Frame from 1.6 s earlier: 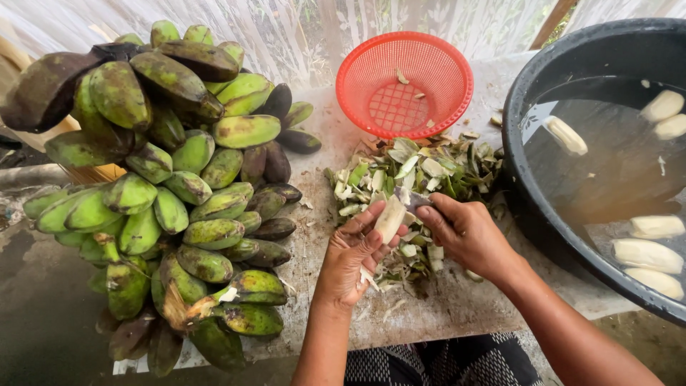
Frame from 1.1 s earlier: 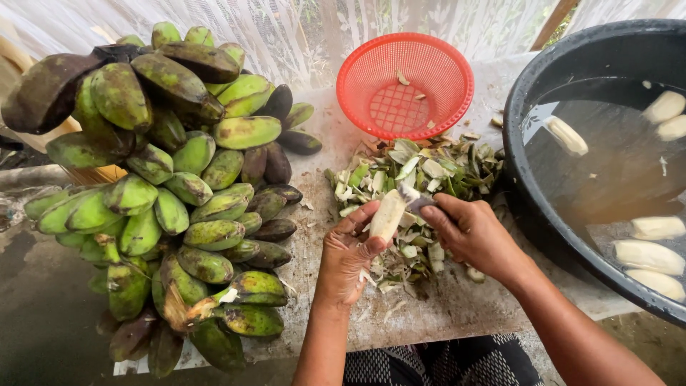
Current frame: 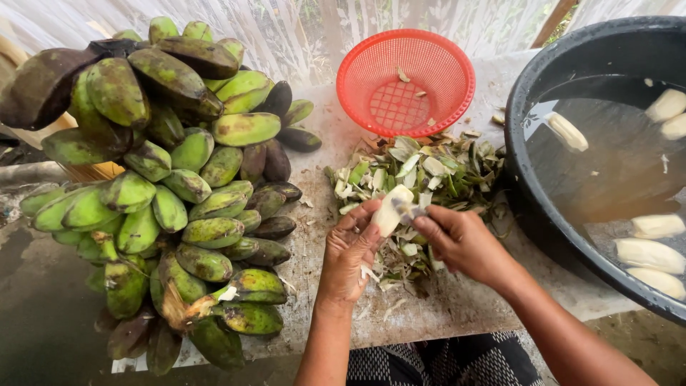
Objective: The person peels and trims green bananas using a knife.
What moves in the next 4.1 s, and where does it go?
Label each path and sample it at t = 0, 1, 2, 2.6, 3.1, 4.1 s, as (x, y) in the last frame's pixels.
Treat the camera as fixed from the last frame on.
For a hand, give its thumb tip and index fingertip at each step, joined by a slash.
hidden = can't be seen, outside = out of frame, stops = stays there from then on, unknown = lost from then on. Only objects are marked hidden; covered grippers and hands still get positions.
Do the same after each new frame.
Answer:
kitchen knife: (413, 212) (415, 216) (496, 223) (457, 258) (402, 283) (474, 194)
peeled banana: (391, 211) (394, 212) (461, 204) (573, 121) stops
plump green banana: (255, 285) (255, 285) (255, 285) (255, 285) (249, 297) (415, 200)
green banana: (252, 317) (252, 317) (252, 317) (252, 317) (249, 330) (398, 229)
dark green banana: (217, 342) (217, 342) (217, 342) (222, 354) (225, 362) (365, 205)
left hand: (376, 228)/(375, 202) (393, 229)/(358, 187) (401, 245)/(401, 228) (218, 319)/(191, 296) (218, 342)/(212, 320) (397, 222)/(361, 167)
right hand: (418, 224)/(422, 239) (417, 223)/(418, 229) (467, 211)/(470, 192) (473, 223)/(420, 217) (395, 292)/(372, 275) (436, 235)/(450, 200)

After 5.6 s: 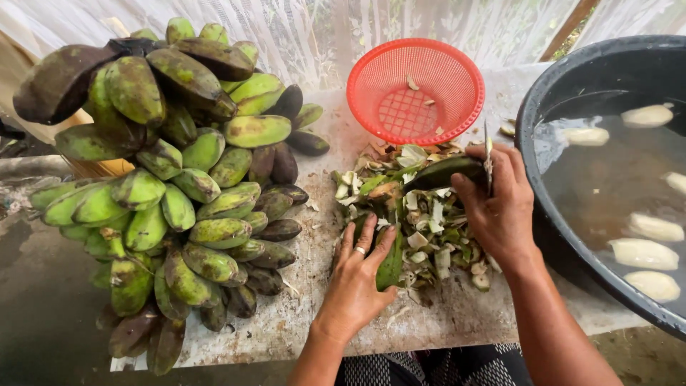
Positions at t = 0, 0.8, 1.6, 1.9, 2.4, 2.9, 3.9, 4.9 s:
kitchen knife: (488, 166) (450, 195) (429, 208) (422, 217) (451, 214) (479, 197) (418, 228) (448, 250)
plump green banana: (445, 174) (391, 210) (393, 206) (393, 202) (419, 212) (355, 204) (385, 182) (407, 198)
dark green banana: (343, 249) hidden hidden (356, 262) stops
left hand: (398, 296)/(396, 228) (416, 220)/(406, 185) (374, 195)/(397, 184) (414, 231)/(414, 184) (430, 232)/(426, 178) (355, 218)/(354, 179) (376, 177)/(385, 166) (423, 213)/(393, 179)
right hand: (455, 177)/(471, 151) (425, 217)/(411, 186) (439, 231)/(428, 177) (438, 237)/(429, 196) (445, 203)/(433, 195) (491, 156)/(448, 159) (421, 253)/(429, 183) (443, 230)/(432, 196)

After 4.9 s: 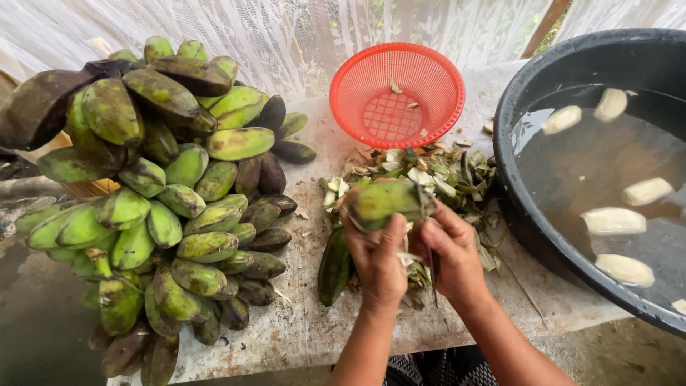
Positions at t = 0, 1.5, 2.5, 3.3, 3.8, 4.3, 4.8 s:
kitchen knife: (430, 252) (438, 228) (411, 244) (394, 242) (393, 233) (413, 255) (406, 243)
plump green banana: (386, 204) (403, 218) (335, 210) (364, 205) (364, 206) (372, 213) (374, 208)
left hand: (399, 219)/(369, 186) (397, 230)/(400, 198) (316, 212)/(330, 196) (357, 213)/(364, 196) (362, 216)/(354, 189) (368, 224)/(359, 191) (391, 229)/(366, 193)
right hand: (423, 233)/(413, 200) (438, 210)/(424, 201) (405, 231)/(387, 204) (405, 262)/(390, 213) (396, 248)/(392, 210) (409, 244)/(396, 212) (398, 241)/(390, 191)

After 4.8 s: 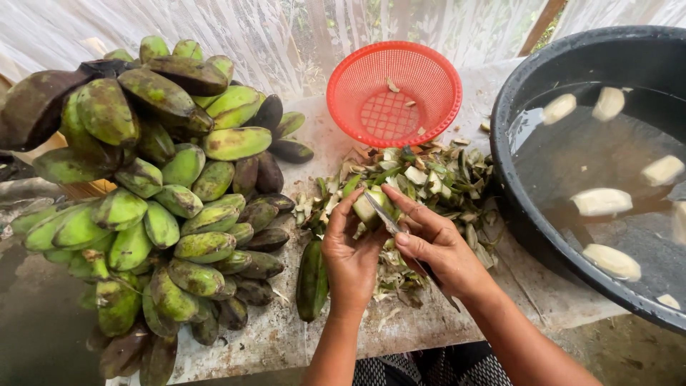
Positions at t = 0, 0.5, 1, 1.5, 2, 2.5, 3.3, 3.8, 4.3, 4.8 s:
kitchen knife: (405, 241) (408, 231) (427, 245) (411, 246) (414, 246) (439, 253) (404, 250) (424, 259) (407, 254) (432, 236)
plump green banana: (372, 207) (375, 216) (370, 215) (368, 219) (373, 220) (357, 216) (364, 221) (365, 217) (362, 220) (366, 213)
left hand: (389, 227)/(364, 192) (388, 227)/(368, 199) (372, 233)/(356, 200) (373, 236)/(356, 199) (391, 238)/(363, 207) (342, 224)/(337, 188) (365, 238)/(346, 197) (367, 229)/(347, 193) (348, 230)/(351, 192) (349, 223)/(347, 189)
right hand: (397, 239)/(389, 189) (404, 216)/(388, 201) (412, 222)/(394, 198) (405, 241)/(390, 213) (405, 222)/(387, 207) (413, 232)/(408, 180) (400, 250)/(387, 221) (408, 234)/(390, 208) (408, 250)/(387, 225) (426, 207)/(407, 187)

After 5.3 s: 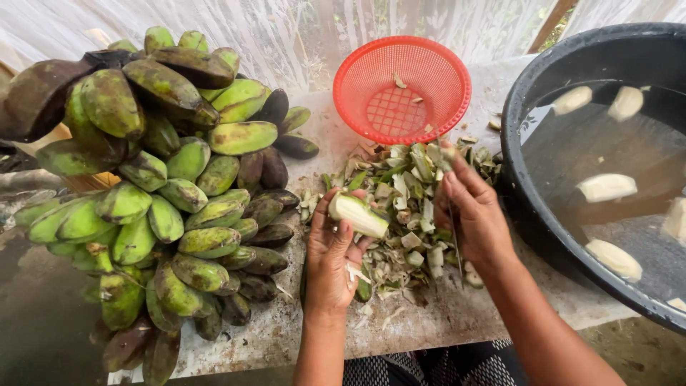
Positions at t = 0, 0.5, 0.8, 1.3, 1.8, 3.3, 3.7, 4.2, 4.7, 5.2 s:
kitchen knife: (452, 220) (390, 241) (395, 237) (419, 249) (427, 263) (409, 242) (447, 222) (390, 240) (422, 250) (414, 255)
plump green banana: (359, 216) (368, 212) (371, 215) (378, 219) (368, 216) (369, 215) (370, 213) (373, 216) (380, 228) (368, 218)
left hand: (347, 225)/(337, 192) (376, 230)/(355, 195) (383, 237)/(365, 197) (391, 236)/(375, 205) (377, 236)/(357, 200) (365, 231)/(353, 194) (353, 228)/(347, 185) (385, 232)/(370, 192) (400, 241)/(378, 202) (377, 234)/(361, 196)
right hand: (445, 180)/(442, 147) (388, 252)/(381, 197) (396, 250)/(382, 205) (413, 220)/(398, 213) (412, 241)/(387, 204) (403, 243)/(390, 212) (442, 188)/(427, 177) (390, 257)/(384, 202) (412, 227)/(397, 216) (406, 249)/(389, 213)

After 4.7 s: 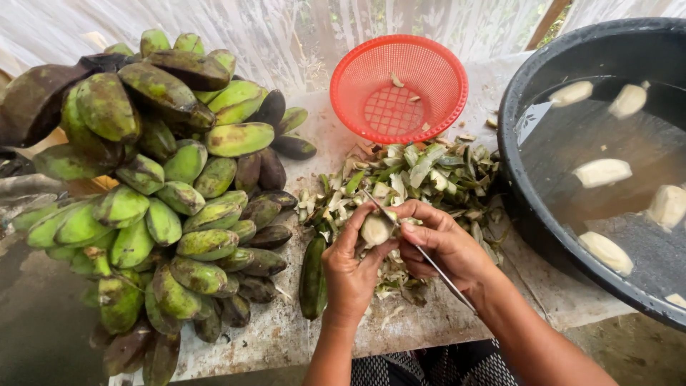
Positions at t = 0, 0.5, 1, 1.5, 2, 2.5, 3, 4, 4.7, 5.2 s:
kitchen knife: (418, 249) (411, 254) (415, 252) (424, 248) (405, 253) (419, 257) (409, 241) (390, 240) (424, 259) (414, 253)
plump green banana: (376, 227) (363, 218) (374, 223) (367, 217) (357, 215) (358, 213) (362, 218) (368, 221) stops
left hand: (396, 241)/(373, 202) (373, 234)/(356, 196) (394, 237)/(368, 202) (364, 227)/(355, 193) (346, 222)/(348, 191) (347, 221)/(346, 192) (354, 231)/(350, 192) (381, 235)/(370, 199) (385, 232)/(367, 197) (375, 237)/(360, 199)
right hand: (408, 226)/(393, 215) (402, 248)/(385, 213) (405, 224)/(396, 216) (413, 222)/(391, 214) (407, 257)/(386, 215) (406, 236)/(392, 217) (406, 242)/(395, 192) (394, 255)/(380, 210) (410, 230)/(385, 202) (410, 249)/(385, 209)

